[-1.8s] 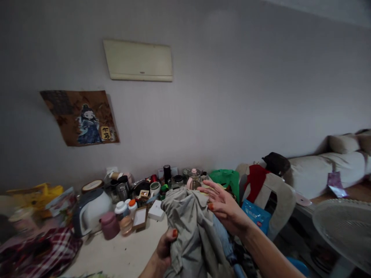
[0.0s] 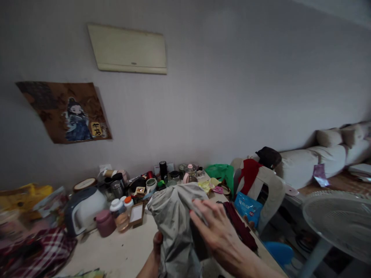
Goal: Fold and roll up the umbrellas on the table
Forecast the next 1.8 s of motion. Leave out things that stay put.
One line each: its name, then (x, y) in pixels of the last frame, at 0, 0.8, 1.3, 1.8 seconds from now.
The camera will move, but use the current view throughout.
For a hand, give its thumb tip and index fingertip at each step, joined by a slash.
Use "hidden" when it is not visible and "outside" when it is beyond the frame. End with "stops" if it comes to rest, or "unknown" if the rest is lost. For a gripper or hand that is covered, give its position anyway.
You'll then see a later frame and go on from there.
gray folding umbrella: (179, 230) (183, 232) (201, 231) (209, 230)
right hand: (204, 222)/(193, 212) (223, 220)/(220, 221) (200, 210)/(205, 174) (202, 196)/(205, 172)

